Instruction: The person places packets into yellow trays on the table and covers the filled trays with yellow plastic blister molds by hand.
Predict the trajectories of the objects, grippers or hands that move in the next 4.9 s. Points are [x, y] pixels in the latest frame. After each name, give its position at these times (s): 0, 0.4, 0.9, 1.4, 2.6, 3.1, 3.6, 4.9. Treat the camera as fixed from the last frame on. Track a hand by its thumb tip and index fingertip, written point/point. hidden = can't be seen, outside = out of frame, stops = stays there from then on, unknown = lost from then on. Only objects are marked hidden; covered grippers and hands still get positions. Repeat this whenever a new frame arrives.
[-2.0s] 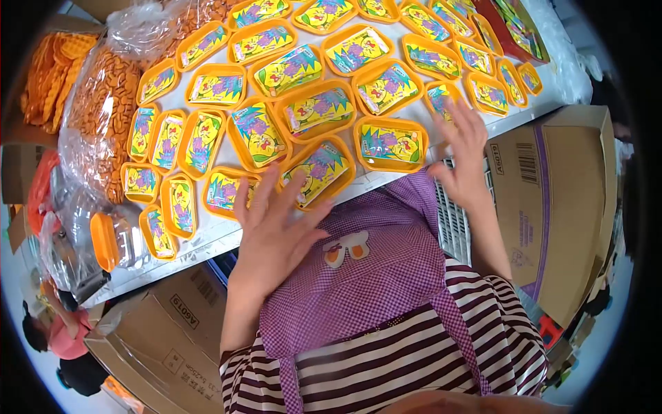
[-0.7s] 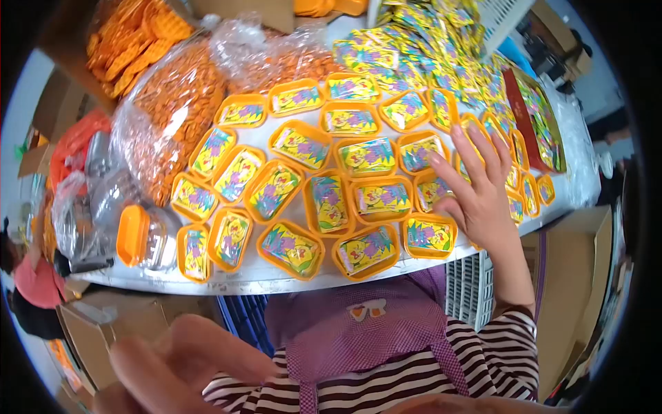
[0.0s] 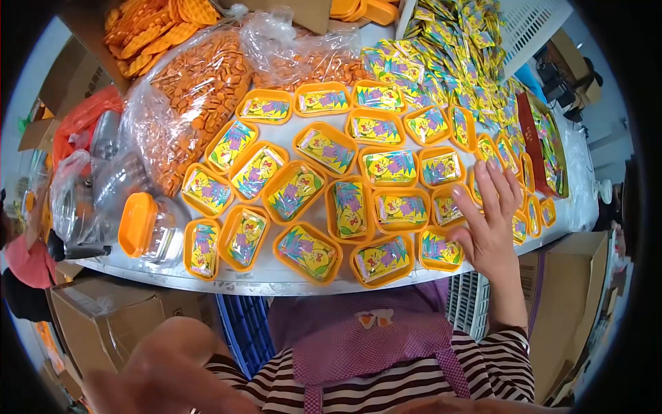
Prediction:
clear plastic bag of orange pieces: [302, 57] [302, 57] [310, 53] [310, 36] [312, 56] [309, 60] [307, 66] [293, 53]
right hand: [447, 232]/[451, 189] [393, 77]/[401, 35] [320, 26]/[327, 27] outside [327, 62]/[318, 52] [319, 64]/[309, 47] [307, 20]/[299, 20] [299, 29]/[299, 23]

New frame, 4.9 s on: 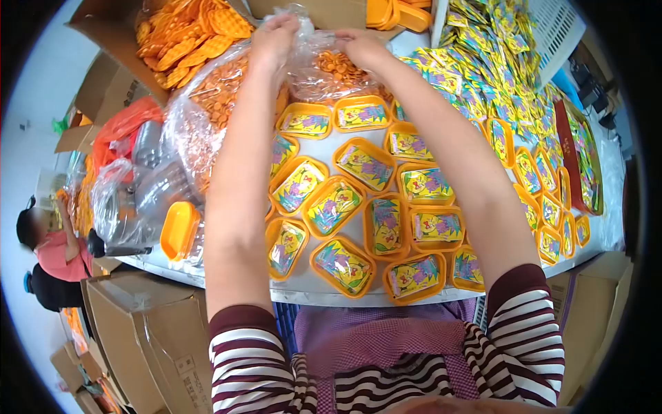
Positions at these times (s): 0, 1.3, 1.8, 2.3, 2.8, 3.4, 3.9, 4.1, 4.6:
stack of yellow blister molds: [191, 36] [190, 27] [198, 19] [211, 11] [181, 13] [276, 147] [278, 169] [271, 194] [249, 212]
left hand: [296, 22]/[289, 16] [236, 20]/[205, 12] [238, 16]/[219, 12] [230, 18]/[216, 19] [174, 18]/[172, 15] [247, 183]/[244, 145] [252, 198]/[260, 164] [238, 219]/[250, 185] [219, 232]/[237, 201]
right hand: [333, 43]/[332, 36] [452, 103]/[443, 92] [452, 112]/[445, 106] [474, 124]/[467, 117] [445, 111]/[432, 96] [346, 111]/[334, 83] [333, 147]/[320, 148] [321, 180]/[321, 182] [288, 209]/[290, 192]

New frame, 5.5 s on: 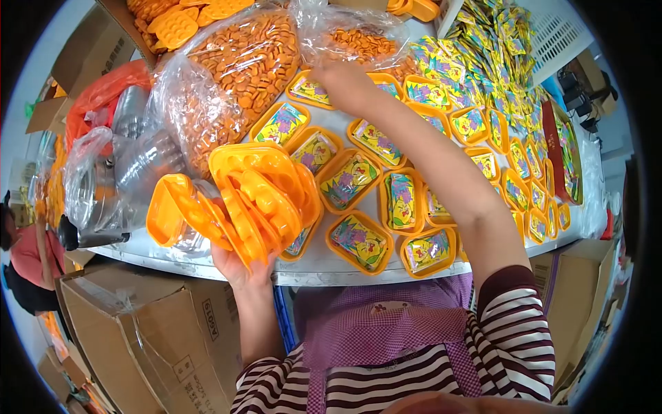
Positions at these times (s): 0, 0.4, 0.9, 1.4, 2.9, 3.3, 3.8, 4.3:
stack of yellow blister molds: [253, 202] [275, 190] [289, 171] [267, 175] [266, 186] [254, 187] [236, 226] [240, 229]
yellow blister mold: hidden [230, 172] [256, 88] [323, 90] [312, 95] stops
yellow blister mold: hidden hidden hidden hidden [264, 125] [306, 100] [283, 126] [272, 133]
yellow blister mold: hidden hidden hidden hidden [301, 183] [347, 193] stops
small stack of yellow blister molds: hidden [318, 192] [361, 238] stops
left hand: [211, 228]/[223, 195] [240, 198]/[255, 173] [279, 176]/[273, 155] [255, 184]/[246, 166] [245, 199]/[243, 174] [237, 198]/[228, 177] [217, 250]/[207, 223] [222, 250]/[216, 223]
right hand: [328, 90]/[313, 82] [294, 127]/[291, 121] [290, 78]/[295, 82] [336, 79]/[338, 67] [300, 126]/[305, 125] [334, 82]/[332, 81] [285, 98]/[280, 94] [276, 142]/[267, 129]

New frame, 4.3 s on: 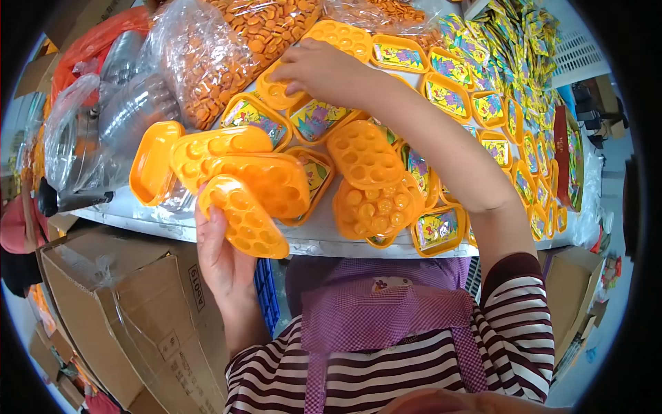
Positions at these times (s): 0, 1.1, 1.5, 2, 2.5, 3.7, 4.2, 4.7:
stack of yellow blister molds: [240, 186] [267, 161] [262, 139] [280, 119] [262, 129] [231, 115] [254, 120] [142, 65]
yellow blister mold: [281, 83] hidden hidden [306, 74] stops
yellow blister mold: [365, 154] [365, 154] [365, 154] [365, 154] [345, 166] [367, 157] stops
small stack of yellow blister molds: [379, 209] [379, 209] [379, 209] [379, 209] [379, 209] [379, 209] [379, 209] [368, 239]
left hand: [217, 211]/[211, 178] [234, 162]/[224, 138] [238, 147]/[224, 123] [254, 119]/[257, 102] [238, 131]/[240, 111] [225, 118]/[210, 95] [252, 116]/[229, 90] [139, 56]/[114, 44]
right hand: [286, 93]/[278, 77] [329, 63]/[334, 68] [362, 60]/[364, 66] [364, 114]/[358, 94] [404, 158]/[386, 154] [378, 147]/[368, 107] [383, 171]/[374, 123] [405, 259]/[360, 250]

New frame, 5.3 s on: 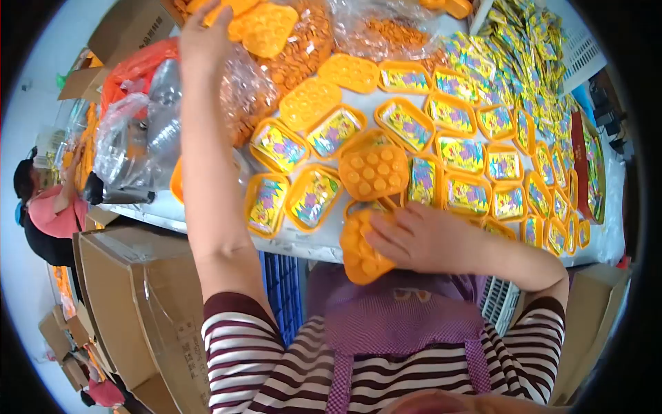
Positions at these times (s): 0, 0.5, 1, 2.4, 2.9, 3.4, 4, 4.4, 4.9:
stack of yellow blister molds: [248, 23] [266, 38] stops
yellow blister mold: [373, 171] [372, 171] [370, 170] [338, 173] [349, 183] [352, 186] [355, 190] stops
small stack of yellow blister molds: [369, 244] [353, 134] [277, 147] [305, 163] [317, 171] [322, 173] [323, 174] [326, 173] [328, 171]
left hand: [231, 12]/[217, 4] [321, 141]/[349, 108] [243, 159]/[267, 127] [321, 210]/[325, 145] [339, 219]/[331, 156] [347, 217]/[336, 159] [348, 220]/[341, 162] [352, 216]/[342, 161] [353, 213]/[347, 163]
right hand: [400, 247]/[372, 233] [371, 139]/[373, 106] [387, 192]/[373, 145] [361, 182]/[358, 153] [362, 169]/[366, 149] [362, 171]/[369, 150] [364, 172]/[367, 154] stops

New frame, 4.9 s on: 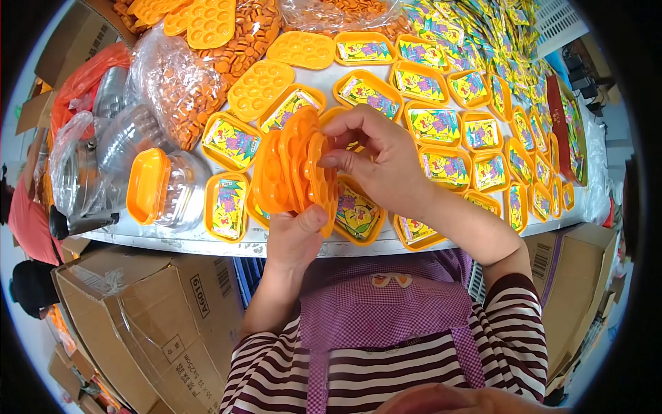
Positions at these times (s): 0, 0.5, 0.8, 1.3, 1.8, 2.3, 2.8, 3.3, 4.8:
yellow blister mold: [323, 179] [324, 179] [325, 187] [323, 181] [326, 181] [331, 182] [331, 180] [331, 185] [364, 115]
small stack of yellow blister molds: [284, 166] [281, 166] [280, 171] [284, 161] [289, 163] [293, 162] [294, 159] [290, 161] [217, 171]
left hand: [320, 213]/[306, 152] [314, 210]/[300, 148] [302, 214]/[305, 149] [312, 200]/[305, 142] [312, 204]/[308, 146] [318, 205]/[310, 147] [313, 198]/[311, 147] [305, 194]/[314, 149] [216, 190]/[223, 151]
right hand: [331, 158]/[328, 134] [331, 154]/[335, 131] [333, 161]/[344, 140] [346, 148]/[330, 141] [341, 165]/[335, 144] [344, 162]/[344, 142] [342, 159]/[350, 140] [342, 161]/[354, 146] [354, 87]/[337, 85]

